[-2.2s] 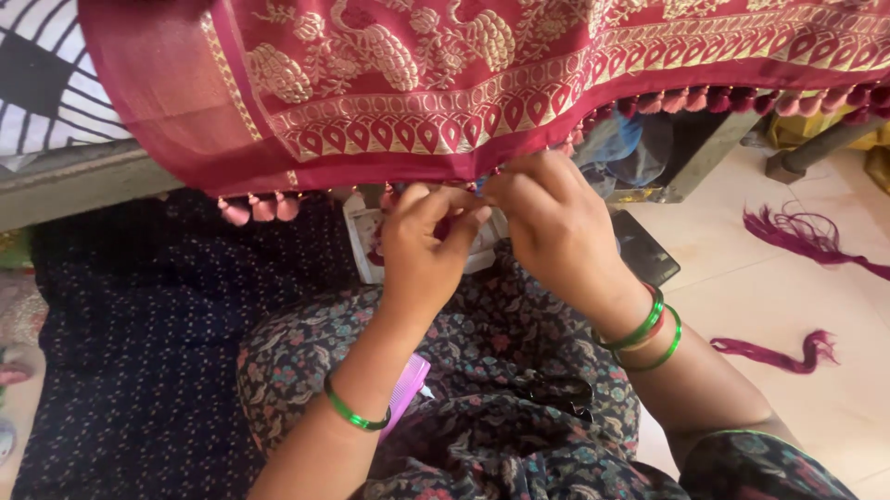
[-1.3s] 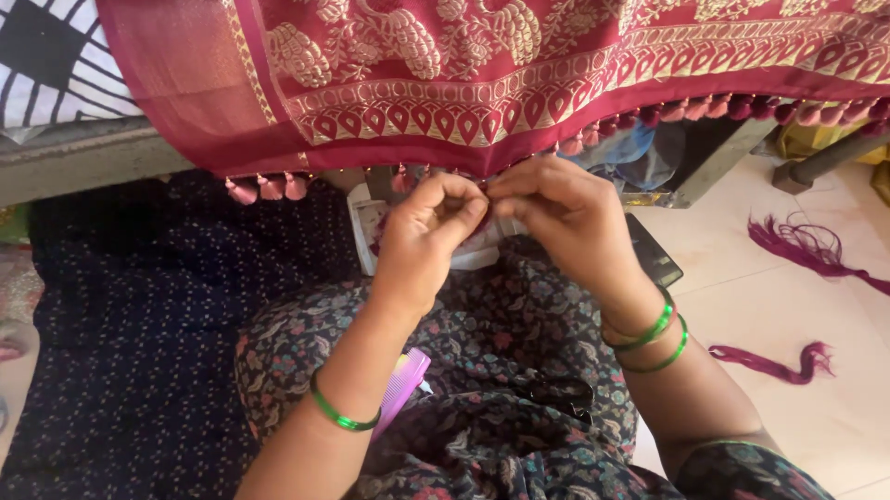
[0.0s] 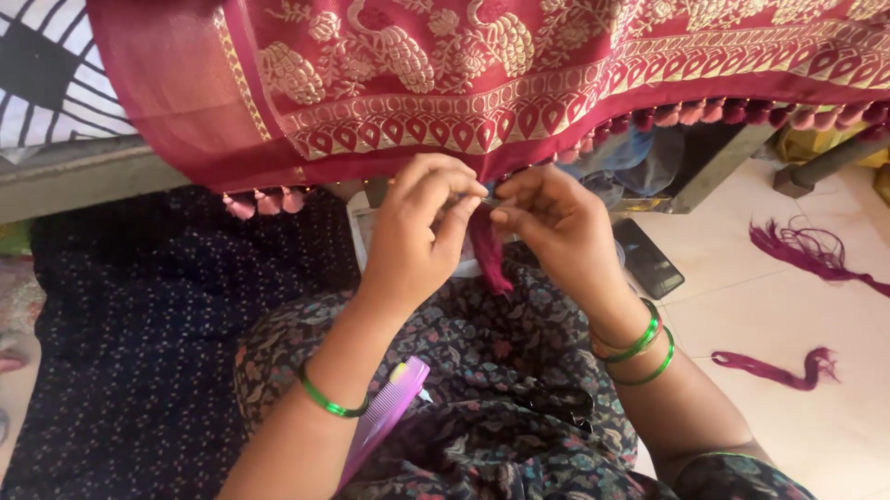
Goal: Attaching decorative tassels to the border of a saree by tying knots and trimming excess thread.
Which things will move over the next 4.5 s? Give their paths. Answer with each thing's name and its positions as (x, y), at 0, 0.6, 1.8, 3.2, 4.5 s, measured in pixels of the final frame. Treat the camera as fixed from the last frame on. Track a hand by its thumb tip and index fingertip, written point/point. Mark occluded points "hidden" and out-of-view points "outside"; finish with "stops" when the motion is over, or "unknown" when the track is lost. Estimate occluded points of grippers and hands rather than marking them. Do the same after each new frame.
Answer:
magenta thread bundle with needle: (488, 250) (467, 231) (486, 239) (462, 235) (473, 243)
left hand: (473, 196)/(474, 193) (435, 175)/(443, 178) (468, 195)/(459, 199) (474, 203)/(468, 200) (459, 195)/(451, 199)

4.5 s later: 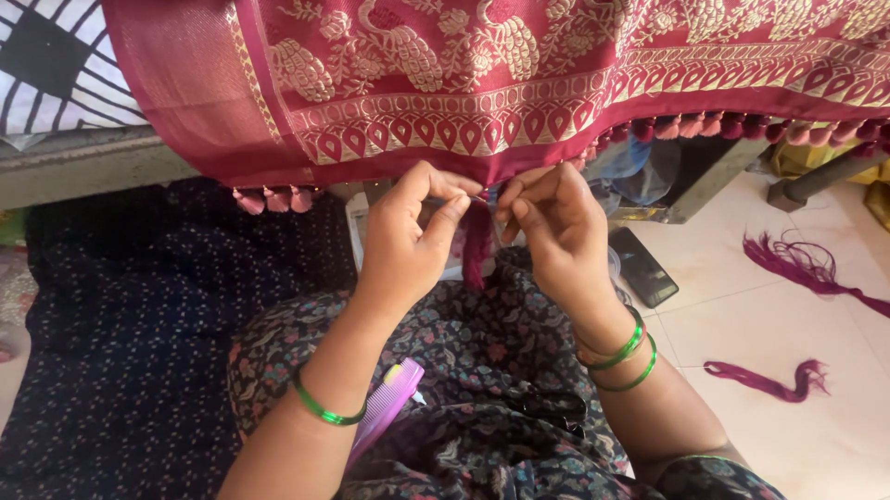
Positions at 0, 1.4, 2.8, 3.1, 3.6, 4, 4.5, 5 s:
black-handled scissors: (537, 411) (537, 411) hidden (553, 424) (606, 441) (609, 320) (580, 286) (639, 284)
magenta thread bundle with needle: (476, 243) (472, 236) (473, 230) (489, 201) (492, 194) (494, 189) (490, 183) (476, 211)
red and gold saree: (466, 89) (457, 92) (451, 85) (474, 73) (457, 86) (456, 77) stops
left hand: (463, 196)/(455, 199) (458, 197)/(453, 200) (475, 214)/(473, 216) (485, 204)/(476, 200) (489, 180)/(486, 185) (467, 194)/(465, 196) (460, 195)/(456, 198) (492, 169)/(494, 158)
right hand: (517, 203)/(524, 199) (498, 205)/(505, 178) (517, 346)/(510, 338) (579, 446)/(556, 424) (656, 492)/(628, 456) (638, 391)/(643, 384) (597, 356)/(611, 349) (645, 350)/(666, 331)

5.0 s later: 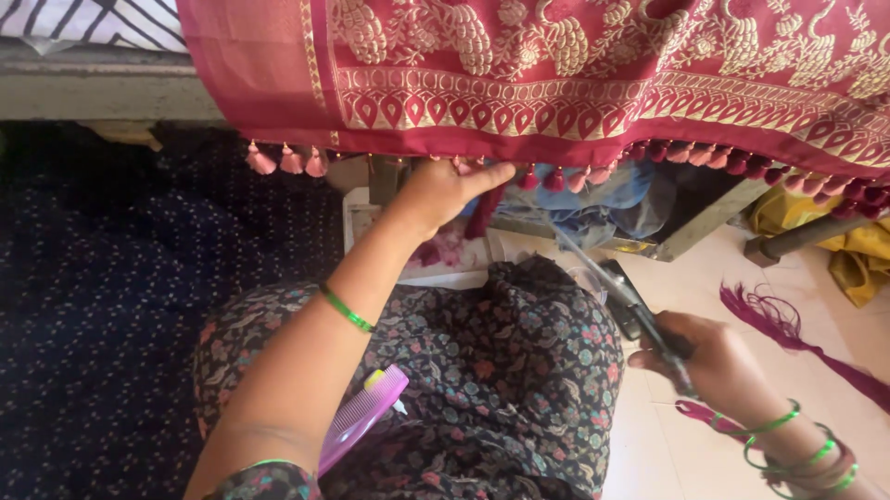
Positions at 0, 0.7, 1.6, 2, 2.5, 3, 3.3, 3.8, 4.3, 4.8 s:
black-handled scissors: (626, 303) (604, 217) (548, 416) (540, 416) (532, 415) stops
magenta thread bundle with needle: (484, 212) (485, 224) (343, 339) (331, 343) (518, 196) (650, 338) (694, 413) hidden hidden hidden
red and gold saree: (489, 76) (502, 71) (489, 118) stops
left hand: (506, 173)/(508, 164) (498, 193)/(509, 200) (330, 333)/(348, 341) (289, 336)/(312, 343) (426, 280)/(421, 247) (415, 236)/(408, 218) (423, 262)/(415, 255) (425, 277)/(407, 260) (405, 307)/(376, 308) (402, 300)/(379, 302)
right hand: (627, 366)/(647, 349) (627, 287)/(659, 248) (580, 416)/(559, 399) (376, 328)/(361, 312) (562, 194)/(558, 178) (715, 352)/(713, 344) (734, 426)/(741, 415) (623, 457)/(620, 455) (569, 419)/(572, 414) (554, 409)/(554, 408)

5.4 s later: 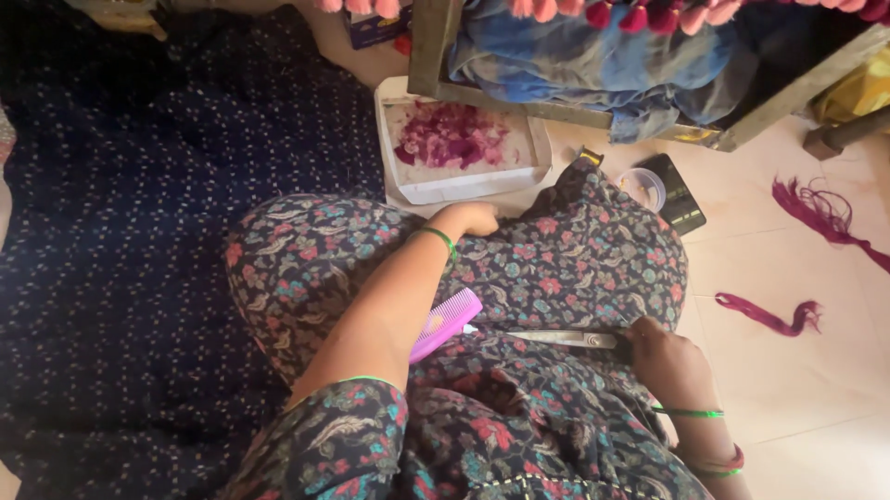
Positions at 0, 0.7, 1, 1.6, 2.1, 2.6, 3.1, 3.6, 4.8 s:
pink plastic comb: (444, 324) (444, 324) (444, 324) (444, 324) (444, 324) (444, 324) (444, 324) (388, 350) (751, 259)
magenta thread bundle with needle: hidden (672, 320) (731, 348) (832, 242) (661, 194) (631, 231) (608, 218) (364, 167) (762, 275)
left hand: (491, 227)/(495, 224) (494, 240)/(474, 237) (505, 230)/(475, 242) (558, 231)/(548, 228) (563, 238)/(541, 232) (635, 258)/(609, 253) (562, 231)/(571, 200) (334, 177)/(336, 172) (722, 278)/(719, 279)
right hand: (633, 334)/(640, 335) (682, 261)/(681, 258) (781, 289)/(779, 289) (810, 221)/(809, 213) (869, 132)/(855, 136) (660, 205)/(674, 203) (595, 206)/(610, 195) (471, 311)/(434, 303) (782, 329)/(780, 319)

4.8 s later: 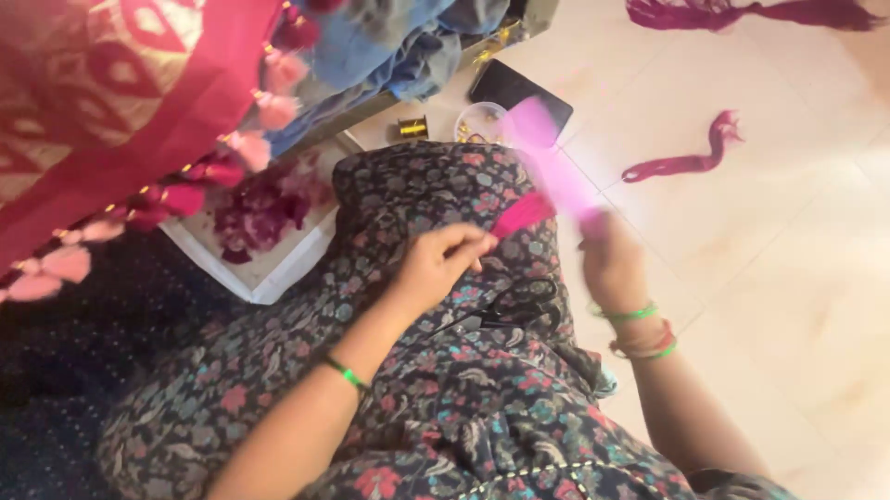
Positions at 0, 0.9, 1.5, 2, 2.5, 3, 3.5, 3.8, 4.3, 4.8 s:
pink plastic comb: (552, 167) (616, 145) (498, 198) (506, 181) (499, 166) (533, 150) (366, 313) (11, 498) stops
magenta thread bundle with needle: (520, 215) (497, 228) (485, 238) (485, 235) (472, 230) (420, 238) (85, 326) (304, 327) (307, 261) (287, 290)
red and gold saree: (118, 111) (118, 111) (118, 111) (118, 111) (118, 111) (118, 111) (118, 111) (118, 111) (118, 111) (111, 57)
left hand: (485, 244)/(490, 241) (447, 266)/(448, 268) (452, 276)/(447, 281) (437, 275)/(437, 277) (430, 275)/(431, 277) (358, 270)/(364, 270) (250, 302)/(245, 303) (277, 329)/(265, 318) (288, 311)/(279, 312) (163, 232)/(184, 217)
right hand: (595, 232)/(587, 224) (608, 199)/(608, 203) (551, 239)/(548, 229) (568, 217)/(567, 210) (543, 219)/(549, 214) (562, 198)/(567, 190) (426, 259)/(413, 242) (282, 321)/(255, 316) (374, 120)/(362, 121) (327, 234)/(323, 228)

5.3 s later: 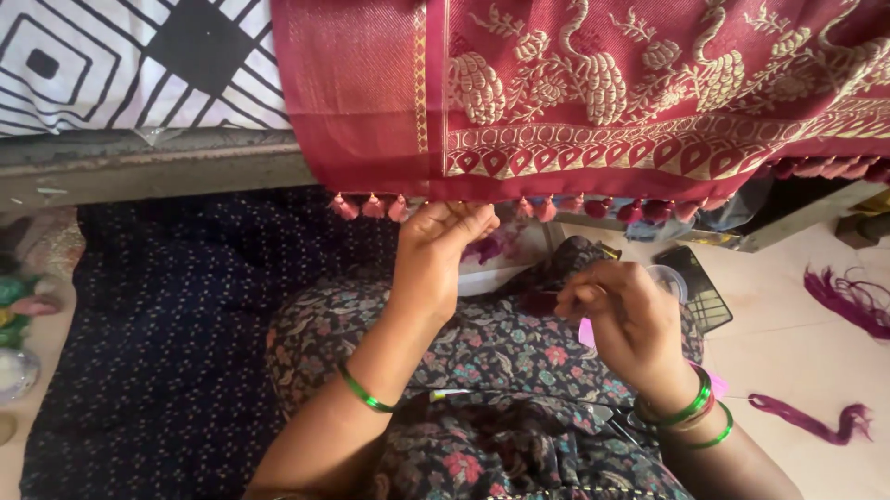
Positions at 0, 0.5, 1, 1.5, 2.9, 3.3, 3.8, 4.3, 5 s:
magenta thread bundle with needle: (542, 301) (530, 275) (525, 251) (525, 256) (524, 270) (525, 269) (521, 277) (515, 284) (525, 291)
left hand: (481, 210)/(484, 213) (503, 255)/(508, 244) (502, 255)/(502, 250) (501, 255)/(502, 253) (503, 260)/(506, 258) (502, 260)/(507, 259) (507, 262)/(510, 260) (501, 252)/(500, 243) (535, 254)/(553, 250)
right hand: (591, 285)/(584, 280) (564, 253)/(546, 236) (564, 244)/(538, 225) (559, 241)/(535, 224) (552, 245)/(533, 226) (554, 243)/(533, 223) (542, 246)/(526, 235) (532, 263)/(519, 255) (573, 248)/(578, 234)

